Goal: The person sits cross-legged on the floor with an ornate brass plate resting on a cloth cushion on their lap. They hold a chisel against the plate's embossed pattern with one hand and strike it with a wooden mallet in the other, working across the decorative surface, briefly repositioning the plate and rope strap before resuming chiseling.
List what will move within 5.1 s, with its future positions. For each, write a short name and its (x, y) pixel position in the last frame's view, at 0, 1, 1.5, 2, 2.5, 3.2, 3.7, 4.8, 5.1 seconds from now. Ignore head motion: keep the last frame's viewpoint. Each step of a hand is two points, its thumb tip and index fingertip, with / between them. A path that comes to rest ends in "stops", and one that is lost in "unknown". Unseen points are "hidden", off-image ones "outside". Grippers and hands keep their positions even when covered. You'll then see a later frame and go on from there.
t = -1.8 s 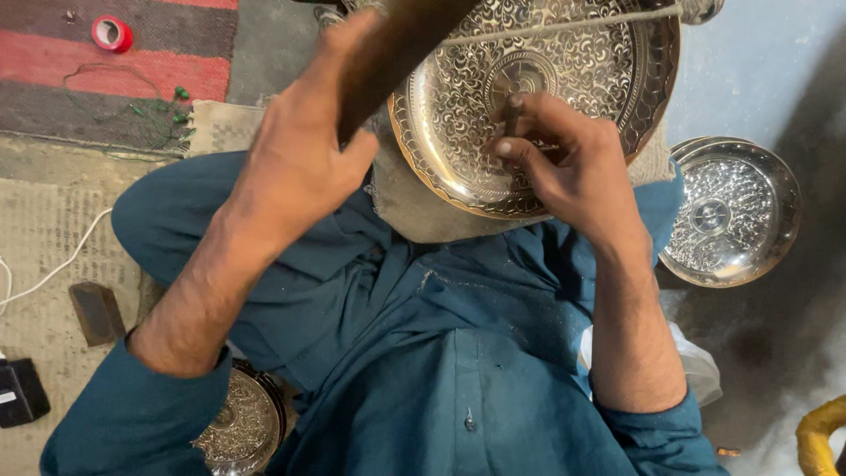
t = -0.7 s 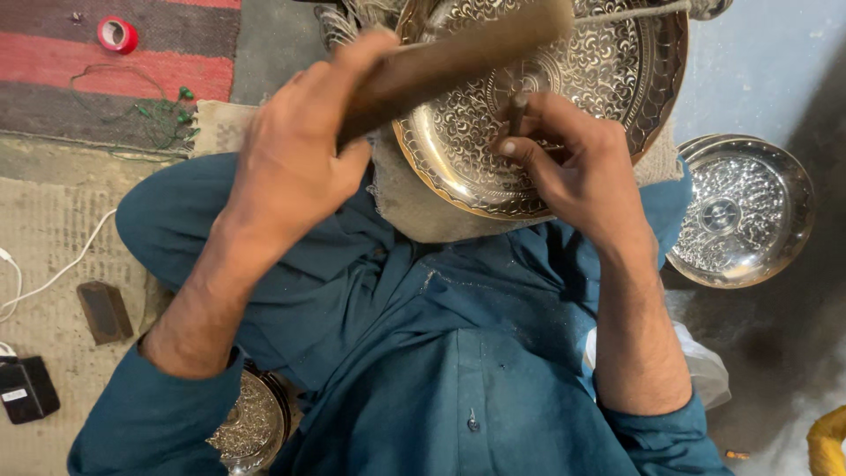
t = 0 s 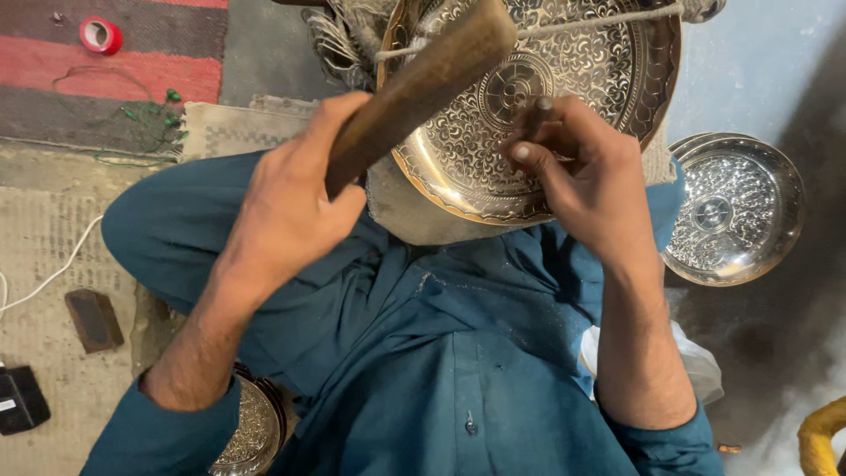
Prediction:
wooden mallet stick: (403, 99) (391, 103) (422, 81) (398, 50) (385, 49) (381, 107) (377, 124) (341, 170) (365, 259)
small metal chisel: (535, 122) (524, 134) (529, 131) (529, 129) (525, 130) (505, 125) (493, 128) (579, 79) (781, 49)
left hand: (355, 181)/(360, 95) (336, 119)/(408, 44) (348, 132)/(392, 30) (342, 120)/(397, 59) (349, 126)/(374, 37) (356, 189)/(336, 117) (373, 213)/(343, 138) (348, 243)/(326, 192) (365, 305)/(355, 264)
right hand: (519, 148)/(523, 123) (513, 156)/(522, 121) (515, 157)/(524, 125) (514, 159)/(521, 127) (512, 157)/(514, 120) (509, 156)/(504, 125) (501, 158)/(494, 137) (577, 99)/(579, 71) (748, 56)/(775, 37)

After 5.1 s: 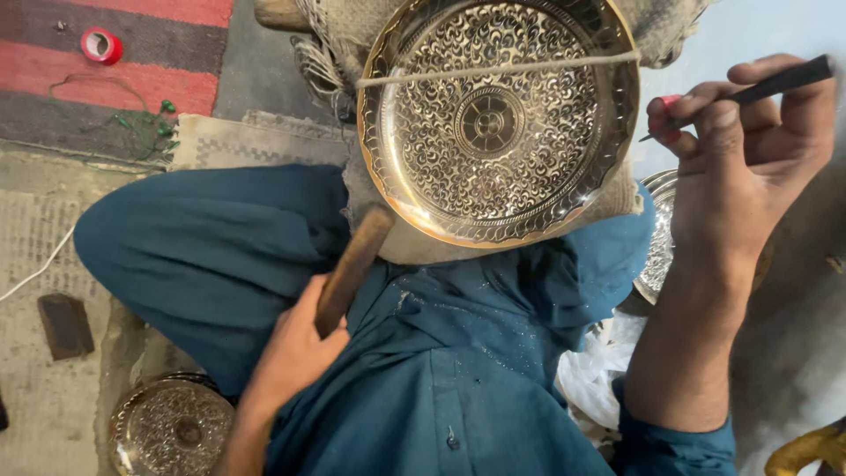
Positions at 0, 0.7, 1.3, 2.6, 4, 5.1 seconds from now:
wooden mallet stick: (348, 275) (387, 316) (408, 294) (329, 141) (340, 134) (348, 142)
small metal chisel: (743, 97) (657, 116) (555, 166) (464, 130) (459, 133) (451, 135)
left hand: (346, 322)/(338, 280) (402, 190)/(383, 186) (397, 322)/(383, 290) (308, 193)/(332, 86) (321, 217)/(301, 106) (309, 208)/(313, 112)
right hand: (713, 101)/(737, 86) (640, 136)/(645, 116) (540, 178)/(547, 148) (460, 158)/(467, 155) (449, 160)/(450, 140) (447, 165)/(443, 145)

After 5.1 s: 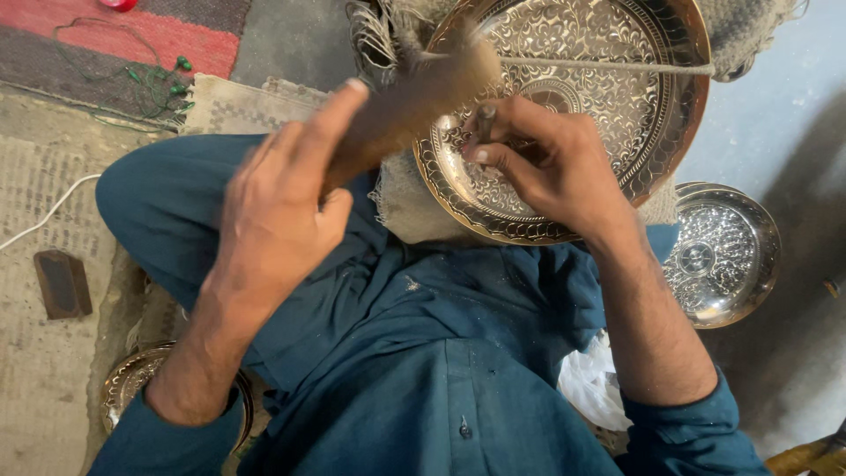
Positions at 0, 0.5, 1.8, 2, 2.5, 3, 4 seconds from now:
wooden mallet stick: (390, 122) (377, 100) (405, 120) (391, 136) (379, 128) (355, 108) (370, 71)
small metal chisel: (484, 124) (480, 124) (469, 133) (470, 134) (468, 129) (471, 119) (473, 121)
left hand: (332, 185)/(352, 86) (333, 171)/(334, 69) (358, 188)/(371, 93) (346, 185)/(366, 94) (336, 175)/(350, 84) (339, 181)/(321, 81) (340, 153)/(343, 53)

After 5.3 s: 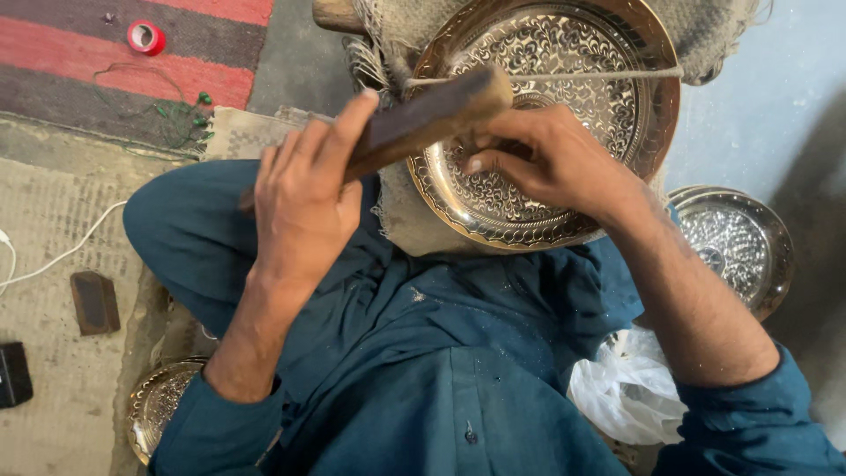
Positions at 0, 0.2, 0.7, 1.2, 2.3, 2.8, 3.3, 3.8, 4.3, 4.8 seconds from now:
wooden mallet stick: (390, 135) (387, 134) (386, 106) (346, 97) (327, 106) (370, 134) (388, 110) (393, 119) (360, 80) (370, 121)
small metal chisel: (468, 141) (465, 141) (459, 139) (458, 139) (504, 103) (489, 124) (484, 124) (481, 128) stops
left hand: (344, 181)/(365, 100) (344, 180)/(364, 99) (347, 161)/(342, 72) (350, 166)/(312, 79) (346, 176)/(315, 101) (370, 207)/(347, 132) (349, 190)/(343, 98) (338, 166)/(361, 73) (339, 153)/(344, 62) (323, 167)/(348, 84)
right hand: (470, 164)/(470, 147) (467, 165)/(467, 149) (469, 170)/(461, 143) (471, 168)/(459, 147) (496, 134)/(486, 113) (484, 151)/(484, 121) (481, 147)/(486, 140) (484, 152)/(481, 136) (480, 152)/(477, 137) (477, 151)/(472, 130)

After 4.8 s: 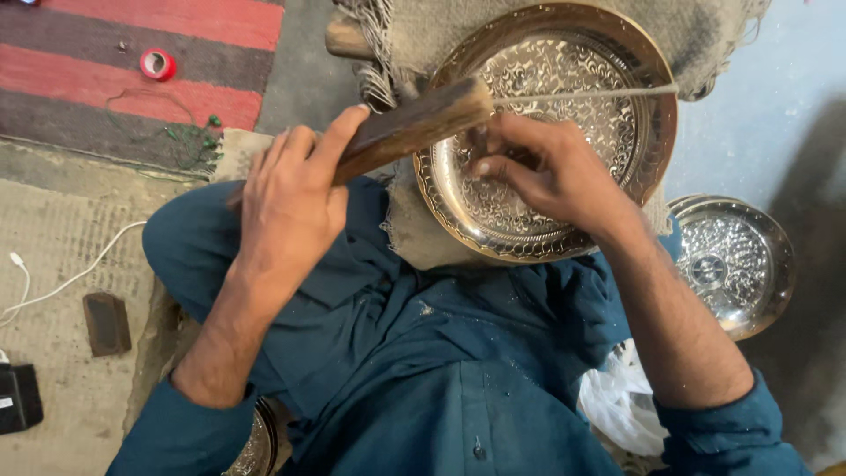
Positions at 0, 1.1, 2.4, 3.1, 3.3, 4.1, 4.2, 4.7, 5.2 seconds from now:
wooden mallet stick: (377, 140) (379, 130) (377, 132) (394, 122) (354, 86) (388, 147) (400, 158) (319, 201) (358, 373)
small metal chisel: (480, 141) (501, 139) (502, 142) (500, 137) (511, 131) (492, 151) (487, 155) (683, 79) (668, 273)
left hand: (331, 185)/(356, 106) (330, 155)/(382, 79) (343, 150)/(385, 83) (342, 155)/(379, 84) (339, 148)/(331, 63) (351, 221)/(344, 138) (346, 224)/(356, 137) (318, 266)/(305, 228) (331, 398)/(347, 364)
right hand: (481, 166)/(475, 147) (491, 162)/(498, 136) (493, 166)/(497, 146) (494, 163)/(496, 146) (502, 158)/(499, 137) (482, 177)/(486, 159) (480, 179)/(483, 166) (651, 103)/(671, 104) (660, 270)/(652, 280)

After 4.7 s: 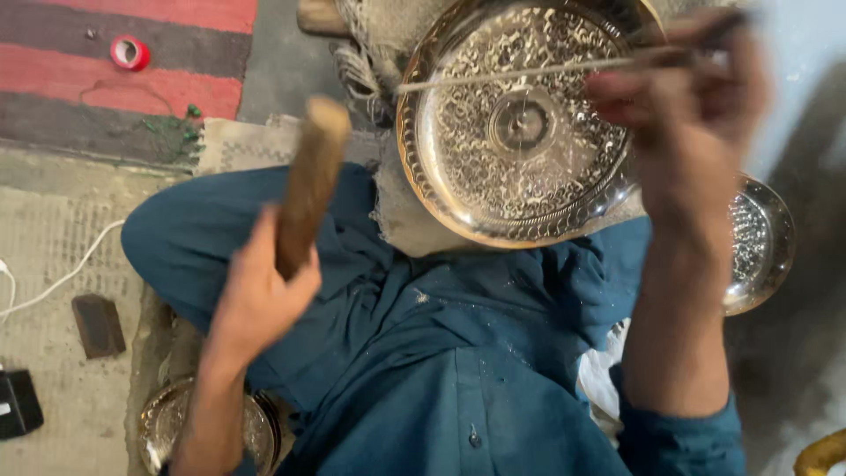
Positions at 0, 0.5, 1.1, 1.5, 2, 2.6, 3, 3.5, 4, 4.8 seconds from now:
wooden mallet stick: (307, 192) (358, 362) (370, 343) stops
small metal chisel: (681, 46) (666, 250) hidden hidden hidden hidden hidden hidden hidden hidden
ornate engraved brass plate: (526, 116) (526, 116) (525, 114) (563, 192) (753, 285) (751, 241) (762, 244) (724, 239) (725, 246) (725, 246)
thin rope strap: (522, 73) (522, 73) (527, 69) (527, 83) (527, 91) (513, 86) (511, 85) (511, 84) (513, 85) (505, 84)
left hand: (311, 258)/(295, 219) (333, 388)/(347, 353) (419, 94)/(414, 43) (400, 107)/(407, 102) (399, 111)/(404, 101) (372, 108)/(378, 105) (376, 105)/(377, 101) (378, 108)/(383, 106) stops
right hand: (648, 74)/(669, 74) (659, 247)/(651, 258) (565, 209)/(548, 232) (652, 261)/(631, 279) (732, 345)/(717, 350) (696, 297)/(691, 300) (707, 295)/(698, 299) (686, 284)/(678, 287) (705, 433)/(678, 434) outside

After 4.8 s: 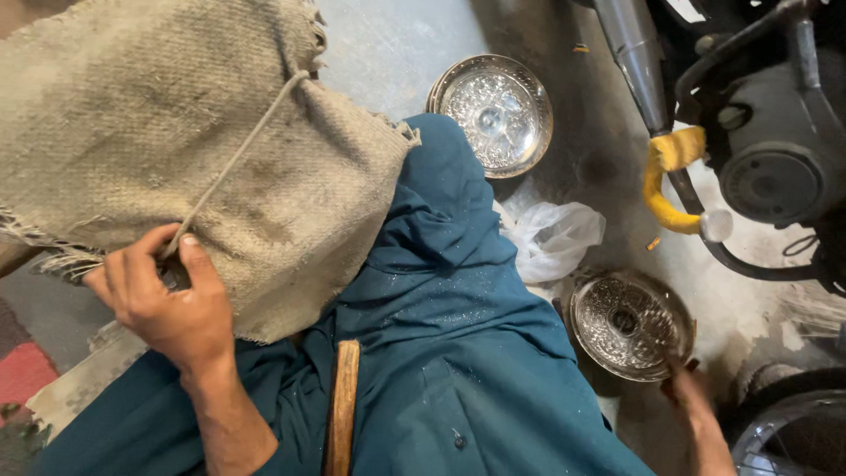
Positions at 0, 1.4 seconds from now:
ornate engraved brass plate: (629, 324) (269, 155)
thin rope strap: (238, 153) (120, 39)
left hand: (182, 250)/(180, 240) (99, 56)/(115, 65)
right hand: (669, 327)/(667, 348) (301, 40)/(320, 61)

